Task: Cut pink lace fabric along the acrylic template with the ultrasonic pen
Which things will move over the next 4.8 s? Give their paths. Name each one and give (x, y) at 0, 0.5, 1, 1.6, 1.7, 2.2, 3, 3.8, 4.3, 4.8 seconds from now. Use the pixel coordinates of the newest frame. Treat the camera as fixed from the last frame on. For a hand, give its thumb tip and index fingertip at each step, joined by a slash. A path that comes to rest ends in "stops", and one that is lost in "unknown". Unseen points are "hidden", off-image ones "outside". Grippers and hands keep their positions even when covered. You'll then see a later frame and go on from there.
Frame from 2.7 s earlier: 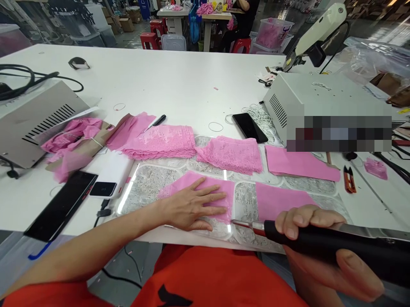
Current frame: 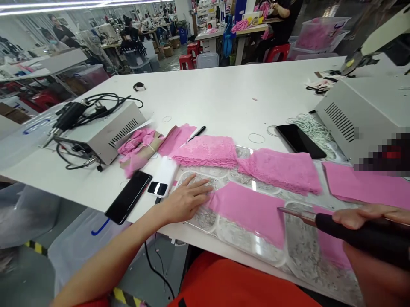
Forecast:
black ultrasonic pen: hidden hidden (353, 226) (252, 209) (246, 209) (240, 206) (253, 197) (251, 198) (252, 194) (250, 193)
left hand: (201, 200)/(214, 201) (197, 196)/(203, 203) (190, 197)/(210, 199) (191, 198)/(209, 200) (191, 198)/(209, 200) (192, 199)/(209, 201) (183, 199)/(202, 199) (186, 204)/(202, 204) stops

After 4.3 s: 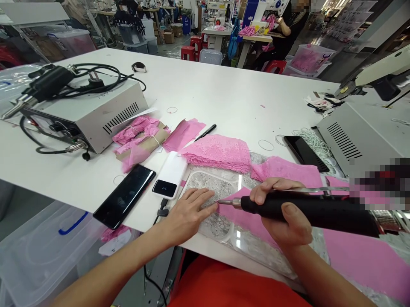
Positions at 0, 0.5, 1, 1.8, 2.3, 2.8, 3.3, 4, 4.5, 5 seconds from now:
black ultrasonic pen: (314, 210) (311, 208) (395, 200) (357, 192) (358, 195) (344, 197) (338, 199) (318, 202) (374, 201) (407, 214)
left hand: (197, 208)/(217, 207) (196, 208)/(218, 206) (225, 212)/(241, 210) (235, 218)/(245, 210) (231, 221)/(241, 211) (217, 224)/(229, 215) (215, 227)/(228, 216) (214, 228)/(225, 217) (215, 225)/(229, 216) (227, 221)/(239, 211)
right hand: (284, 202)/(279, 189) (277, 199)/(275, 193) (352, 184)/(350, 178) (320, 179)/(318, 175) (321, 183)/(320, 179) (309, 185)/(307, 182) (303, 187)/(301, 184) (284, 191)/(285, 188) (330, 187)/(327, 182) (359, 196)/(359, 191)

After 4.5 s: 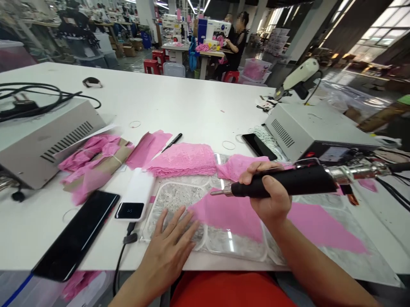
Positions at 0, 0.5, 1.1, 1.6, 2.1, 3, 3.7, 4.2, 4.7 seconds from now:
black ultrasonic pen: (288, 182) (312, 187) (308, 185) (329, 191) (344, 192) (381, 205) (381, 209) (395, 221) outside
left hand: (189, 237)/(201, 224) (201, 229)/(210, 216) (206, 231)/(211, 216) (201, 228)/(211, 216) (203, 228)/(212, 216) (214, 240)/(222, 226) (225, 246)/(238, 239) (226, 247)/(239, 239) (223, 246)/(239, 238)
right hand: (263, 178)/(261, 174) (286, 179)/(285, 175) (283, 179)/(282, 176) (300, 184)/(299, 180) (313, 185)/(311, 181) (346, 197)/(341, 192) (348, 202)/(342, 197) (362, 218)/(352, 208) (381, 218)/(368, 207)

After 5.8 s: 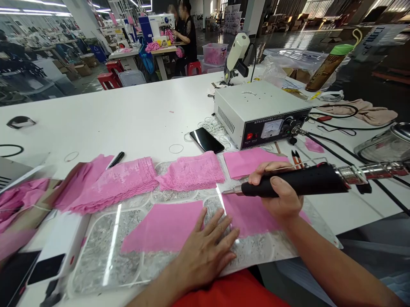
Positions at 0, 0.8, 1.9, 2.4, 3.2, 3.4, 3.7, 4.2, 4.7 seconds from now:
black ultrasonic pen: (298, 182) (303, 189) (317, 193) (332, 186) (365, 184) (359, 184) (355, 184) (402, 190) (385, 184)
left hand: (234, 253)/(238, 231) (233, 254)/(239, 233) (232, 256)/(240, 238) (228, 228)/(236, 213) (222, 225)/(234, 212) stops
right hand: (271, 178)/(268, 172) (278, 188)/(273, 183) (292, 193)/(284, 187) (301, 180)/(301, 174) (332, 177)/(329, 172) (327, 179)/(325, 173) (321, 178)/(319, 174) (364, 178)/(362, 174) (350, 175)/(349, 173)

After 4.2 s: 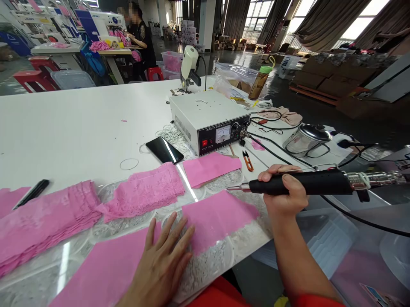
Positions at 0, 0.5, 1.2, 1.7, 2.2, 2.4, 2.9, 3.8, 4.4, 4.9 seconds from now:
black ultrasonic pen: (304, 183) (295, 180) (314, 190) (347, 199) (351, 203) (343, 200) (353, 202) (375, 212) (367, 217) (361, 225)
left hand: (183, 246)/(195, 228) (184, 247)/(195, 226) (185, 248)/(197, 227) (182, 247)/(195, 226) (182, 248)/(196, 226) (181, 247)/(195, 226) (182, 247)/(196, 226) (181, 251)/(196, 228) (239, 206)/(243, 208) (242, 208)/(241, 211)
right hand: (283, 177)/(281, 173) (275, 175)/(274, 173) (291, 184)/(289, 181) (318, 191)/(314, 185) (319, 196)/(316, 188) (312, 195)/(309, 188) (322, 194)/(319, 189) (341, 201)/(336, 195) (343, 200)/(341, 193) (331, 209)/(347, 199)

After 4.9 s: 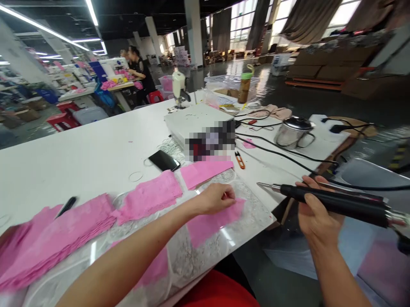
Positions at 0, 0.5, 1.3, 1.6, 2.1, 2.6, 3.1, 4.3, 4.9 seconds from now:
black ultrasonic pen: (336, 202) (239, 216) stops
pink lace fabric piece: (151, 267) (151, 267) (181, 242) (186, 240) (182, 243) (108, 191) hidden hidden hidden
pink lace fabric piece: (213, 220) (149, 252) (135, 269) (133, 273) (132, 272) (49, 216) (66, 236) stops
left hand: (233, 201)/(232, 204) (113, 265)/(119, 260) (92, 292)/(112, 268) outside/(94, 297) outside outside/(0, 255) (84, 246)/(92, 237) (116, 250)/(120, 255) (116, 252)/(120, 255)
right hand: (311, 192)/(325, 180) (212, 261)/(212, 252) (164, 278)/(162, 286) (166, 283)/(161, 289) (164, 276)/(166, 283) (83, 195)/(87, 198) (143, 203)/(142, 205) (128, 239)/(129, 245) (126, 238)/(126, 242)

